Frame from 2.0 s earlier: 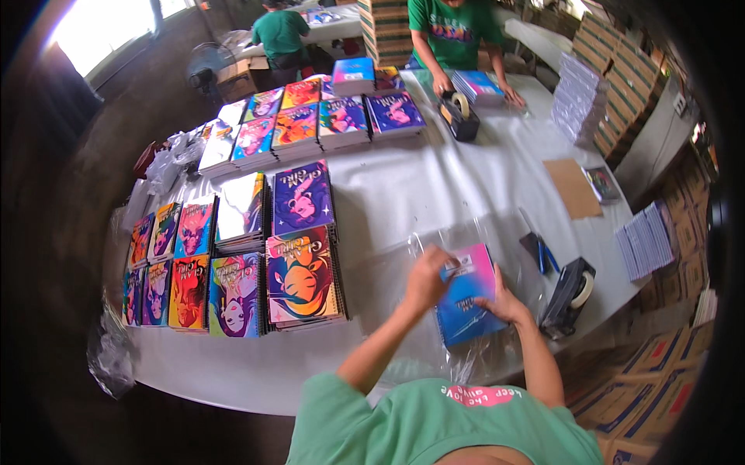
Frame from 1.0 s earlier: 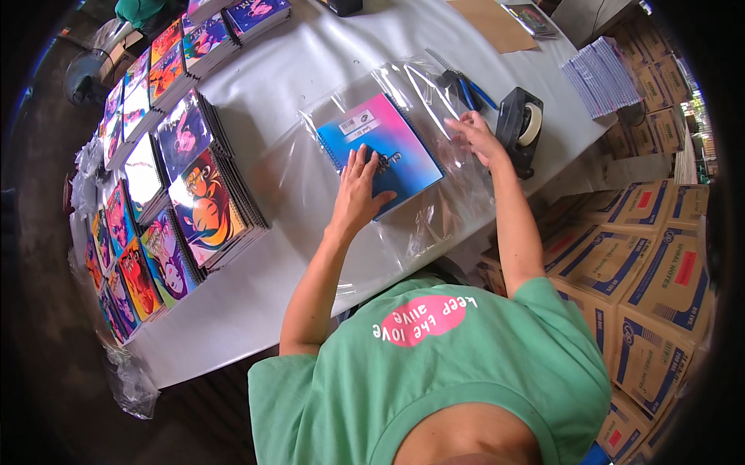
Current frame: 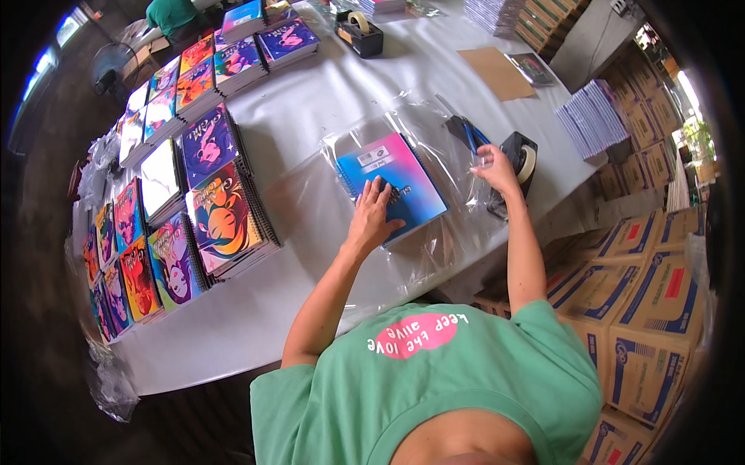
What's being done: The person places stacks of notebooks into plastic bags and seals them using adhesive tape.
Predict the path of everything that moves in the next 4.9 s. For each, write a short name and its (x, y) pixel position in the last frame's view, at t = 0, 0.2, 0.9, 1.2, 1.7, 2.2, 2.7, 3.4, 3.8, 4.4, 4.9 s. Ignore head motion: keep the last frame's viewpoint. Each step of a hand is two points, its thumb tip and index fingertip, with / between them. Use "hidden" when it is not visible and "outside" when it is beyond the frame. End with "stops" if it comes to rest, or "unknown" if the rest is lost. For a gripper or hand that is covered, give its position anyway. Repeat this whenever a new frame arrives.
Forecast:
left hand: (400, 224)/(387, 186) (396, 224)/(385, 185) (392, 224)/(400, 179) (396, 226)/(392, 179) (400, 226)/(395, 181) (399, 224)/(367, 174) (397, 212)/(364, 160) (383, 198)/(366, 163) (383, 198)/(360, 154) (385, 199)/(359, 155) (383, 193)/(328, 163)
right hand: (469, 169)/(478, 148) (472, 166)/(483, 155) (437, 179)/(430, 163) (458, 162)/(463, 148) (372, 109)/(370, 105) (410, 179)/(398, 171) (394, 197)/(360, 174) (442, 279)/(440, 257) (521, 190)/(513, 195) (403, 189)/(401, 145) (397, 184)/(417, 145)

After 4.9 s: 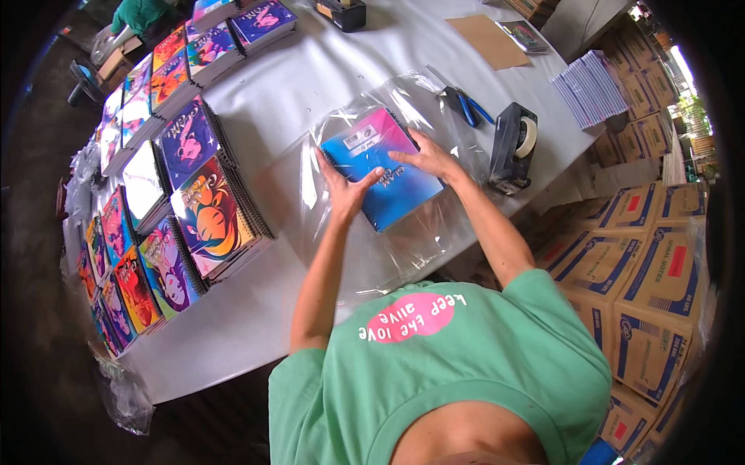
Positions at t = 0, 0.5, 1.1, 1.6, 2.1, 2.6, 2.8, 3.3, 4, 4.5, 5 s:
stack of blue and pink spiral notebooks: (381, 170) (386, 198) (414, 196) (420, 200) (393, 203) (392, 188) (387, 187) (401, 188) (409, 185) (395, 190) (398, 190)
clear plastic wrapping sheet: (381, 170) (386, 198) (414, 196) (420, 202) (393, 205) (398, 196) (393, 194) (404, 194) (412, 193) (397, 198) (400, 193)
left hand: (380, 173)/(319, 145) (403, 233)/(324, 199) (399, 239)/(407, 215) (403, 198)/(404, 192) (369, 253)/(355, 225) (391, 254)/(414, 202) (383, 263)/(412, 200) (386, 269)/(419, 207) (385, 262)/(420, 206) (379, 261)/(423, 212) (392, 225)/(421, 213)
right hand: (393, 162)/(412, 120) (412, 214)/(413, 151) (456, 201)/(454, 198) (460, 226)/(460, 229) (443, 232)/(455, 159) (435, 221)/(420, 180) (446, 223)/(424, 171) (412, 69)/(404, 61) (528, 173)/(524, 175) (410, 209)/(374, 151) (460, 204)/(433, 152)

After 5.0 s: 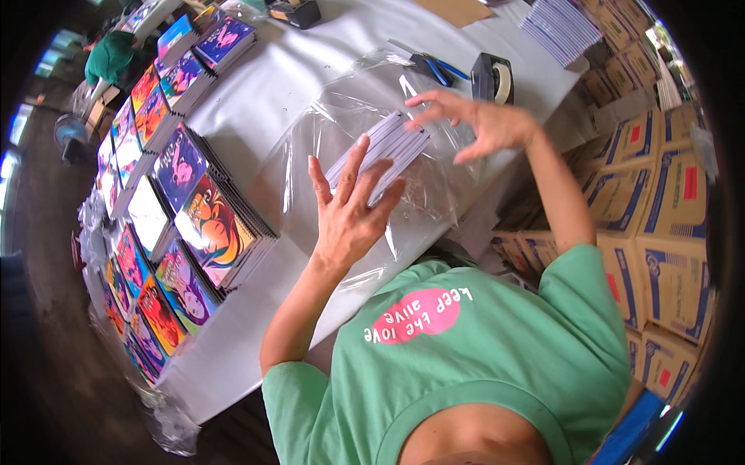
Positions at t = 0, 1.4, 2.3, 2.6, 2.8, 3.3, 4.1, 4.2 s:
stack of blue and pink spiral notebooks: (377, 160) (373, 155) (377, 176) (377, 167) (378, 162) stops
left hand: (380, 197)/(403, 178) (384, 179)/(360, 166) (356, 173)/(316, 127) (386, 189)/(374, 145) (376, 197)/(391, 183) (377, 193)/(394, 183) (378, 191)/(383, 181) (377, 191)/(384, 179)
right hand: (445, 162)/(403, 115) (396, 166)/(376, 124) (377, 147)/(372, 141) (393, 157)/(383, 145) (447, 168)/(432, 154) (514, 111)/(503, 116) (395, 186)/(390, 196) (393, 188)/(389, 197)

